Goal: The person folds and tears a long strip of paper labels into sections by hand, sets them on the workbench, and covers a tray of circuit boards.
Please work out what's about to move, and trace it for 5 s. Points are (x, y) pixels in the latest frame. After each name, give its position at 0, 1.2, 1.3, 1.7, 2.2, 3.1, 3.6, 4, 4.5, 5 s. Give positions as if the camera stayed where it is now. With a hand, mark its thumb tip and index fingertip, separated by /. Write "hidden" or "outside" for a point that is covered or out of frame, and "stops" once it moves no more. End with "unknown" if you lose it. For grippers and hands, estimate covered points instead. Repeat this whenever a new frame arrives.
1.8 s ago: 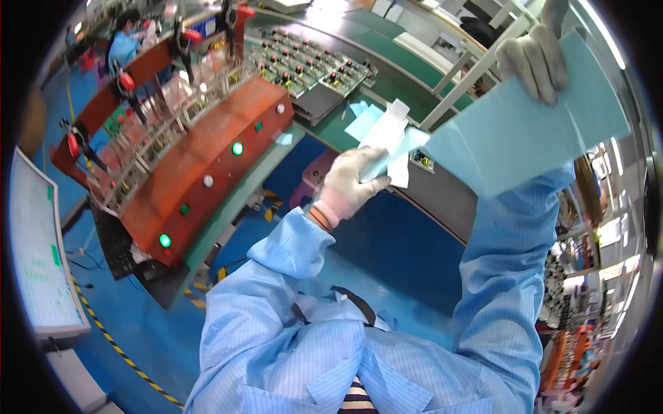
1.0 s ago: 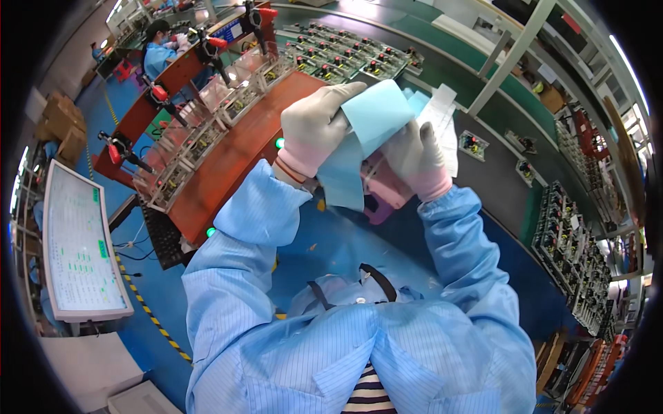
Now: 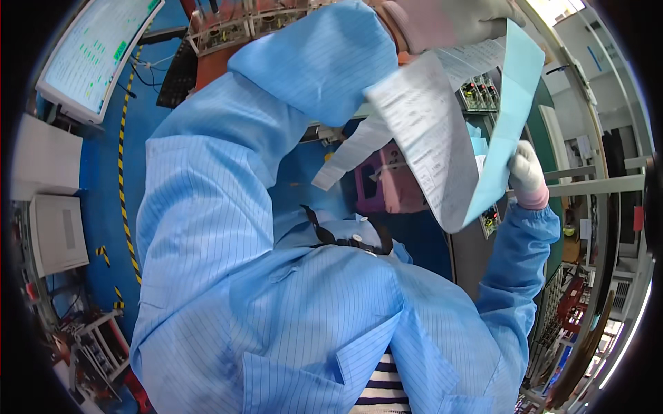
long blue-backed label strip: (513, 98) (554, 97) (560, 107) (514, 121) (514, 111) (467, 95) (440, 104) (460, 112) (504, 138) (500, 128)
left hand: (501, 27)/(511, 9) (478, 122)/(494, 76) (440, 143)/(454, 112) (469, 62)/(475, 69) (529, 83)/(530, 86) outside outside outside/(498, 8) (448, 163)/(471, 107) (469, 152)/(470, 143)
right hand: (513, 159)/(485, 155) (583, 132)/(565, 114) (594, 143)/(576, 126) (487, 247)/(481, 229) (522, 132)/(522, 108) (456, 138)/(450, 122) (443, 151)/(430, 141) (456, 146)/(445, 141) (532, 133)/(531, 118) (551, 107)/(551, 94)

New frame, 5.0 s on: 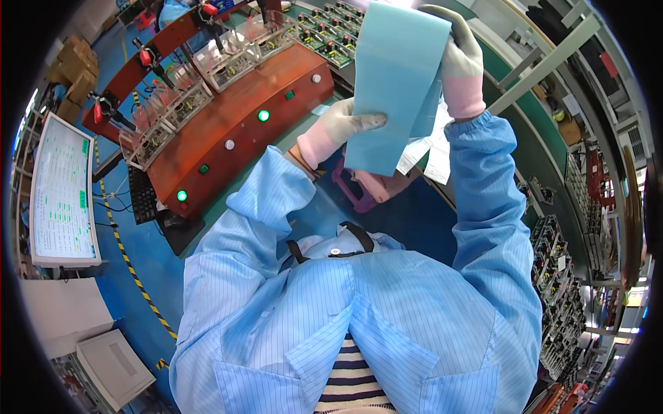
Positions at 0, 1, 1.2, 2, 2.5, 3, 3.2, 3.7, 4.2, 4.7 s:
long blue-backed label strip: (399, 78) (341, 143) (341, 153) (345, 168) (425, 118) (390, 119) (394, 103) (376, 94) (345, 68) (320, 76)
left hand: (385, 119)/(388, 107) (309, 114)/(317, 116) (299, 126)/(309, 126) (303, 190)/(308, 199) (375, 169)/(378, 151) (368, 127)/(372, 125) (324, 78)/(330, 67) (366, 58)/(381, 32) (329, 26)/(334, 25) outside
right hand: (432, 22)/(424, 10) (400, 177)/(388, 174) (399, 194)/(391, 189) (417, 146)/(410, 132) (465, 28)/(452, 19) unknown

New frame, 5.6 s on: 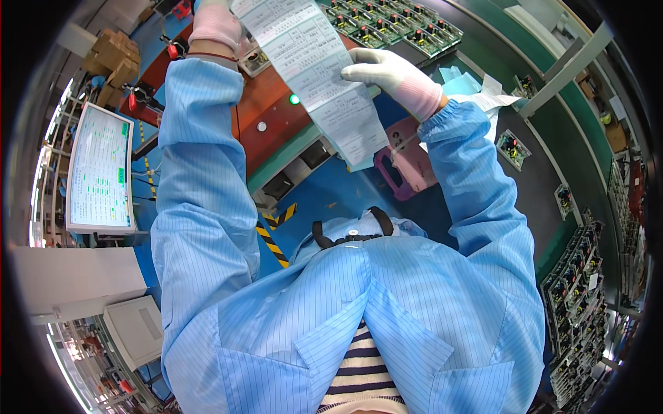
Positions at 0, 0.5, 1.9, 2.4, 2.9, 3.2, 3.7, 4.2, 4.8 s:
long blue-backed label strip: (309, 72) (303, 69) (386, 208) (399, 231) (399, 235) (388, 253) (367, 270) (415, 204) (347, 161)
left hand: outside outside (399, 200)/(394, 181) (411, 218)/(396, 212) (424, 217)/(410, 222) (413, 241)/(399, 242) (410, 260)/(404, 258) (410, 20)/(432, 45) (299, 104)/(308, 105)
right hand: (345, 71)/(335, 64) (347, 98)/(338, 88) (410, 180)/(402, 163) (425, 210)/(425, 203) (434, 222)/(435, 222) (420, 252)/(423, 251) (415, 353)/(428, 344) (373, 279)/(389, 268) (426, 253)/(422, 241)

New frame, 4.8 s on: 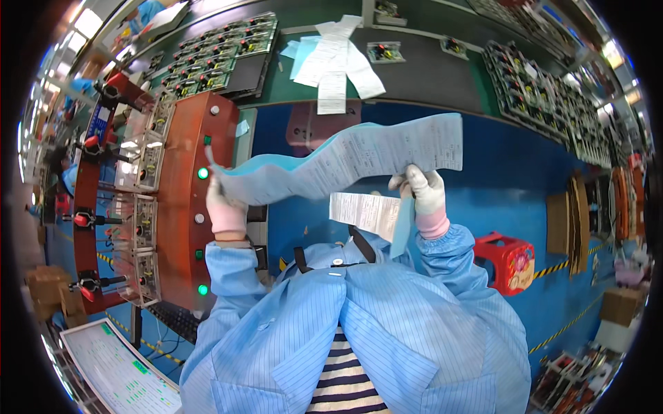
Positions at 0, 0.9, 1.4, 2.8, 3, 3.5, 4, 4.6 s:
long blue-backed label strip: (285, 174) (334, 90) (327, 93) (306, 120) (298, 117) (241, 123) (234, 73) (237, 66)
short section of white labels: (383, 150) (327, 46) stops
left hand: (209, 175)/(216, 170) (326, 78)/(307, 80) (323, 81)/(306, 89) (283, 113)/(280, 133) (278, 102)/(282, 127) (214, 125)/(216, 134) (201, 83)/(208, 86) (219, 72)/(219, 77)
right hand: (409, 169)/(396, 167) (348, 113)/(350, 120) (340, 112)/(336, 115) (289, 106)/(288, 112) (289, 101)/(289, 104) (265, 46)/(260, 50) (225, 47)/(224, 56) (229, 20)/(224, 38)

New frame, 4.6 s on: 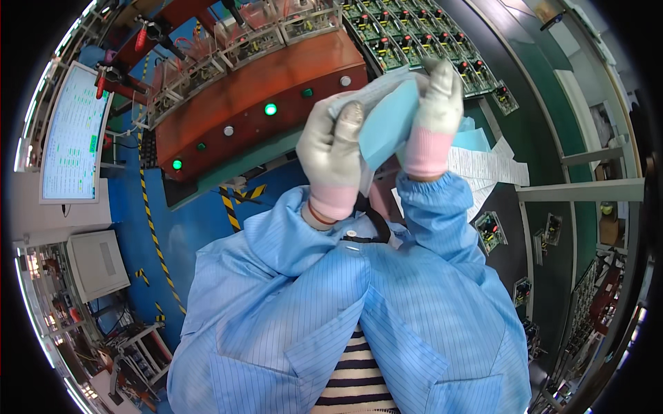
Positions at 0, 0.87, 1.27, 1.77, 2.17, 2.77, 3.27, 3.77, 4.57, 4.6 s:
long blue-backed label strip: (381, 116) (332, 95) (298, 62) (318, 83) (343, 136) (370, 167) (297, 157) (153, 178) (146, 139) (146, 139)
left hand: (353, 106)/(354, 101) outside unknown
right hand: (447, 66)/(425, 65) (347, 42)/(323, 25) (329, 71)/(320, 61) (333, 79)/(318, 67) (356, 107)/(348, 101) (397, 109)/(374, 100) (308, 145)/(307, 139) (239, 164)/(237, 156) (272, 171)/(275, 168) (274, 167)/(276, 165)

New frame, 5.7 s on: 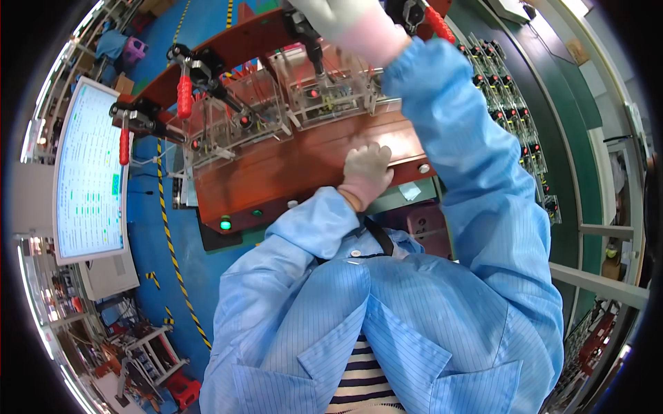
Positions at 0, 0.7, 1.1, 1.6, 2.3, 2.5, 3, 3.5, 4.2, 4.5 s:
short section of white labels: (512, 244) (512, 244) (512, 244) (512, 244) (512, 244) (521, 246) (510, 244) (475, 263) stops
green circuit board: (334, 100) (374, 155) (479, 274) (492, 319) (512, 336) (515, 338) (523, 345) hidden hidden hidden
green circuit board: (508, 303) (508, 303) (508, 303) (508, 303) (515, 335) (520, 336) (532, 339) hidden hidden hidden
green circuit board: hidden (541, 199) (541, 199) (541, 199) (541, 199) (541, 199) (541, 199) (541, 195) (478, 171) (478, 170)
green circuit board: hidden (555, 233) (555, 233) (555, 233) (555, 233) (555, 233) (555, 233) (555, 233) (546, 245) (537, 209)
red-handled toggle clamp: (304, 26) outside outside hidden hidden hidden hidden hidden hidden hidden
left hand: (389, 168)/(381, 158) (336, 133)/(332, 120) (432, 231)/(422, 223) (450, 248)/(444, 241) (491, 236)/(503, 209) (495, 238)/(506, 214) (494, 245)/(484, 239) (475, 226)/(475, 211) (473, 183)/(459, 182) (462, 191)/(454, 194)
right hand: outside (338, 174)/(342, 175) (430, 240)/(425, 239) (484, 326)/(472, 320) (502, 333)/(506, 334) (508, 347)/(511, 348) (545, 237)/(548, 233) (549, 200)/(550, 198) (550, 242)/(555, 243) (543, 213)/(545, 215)

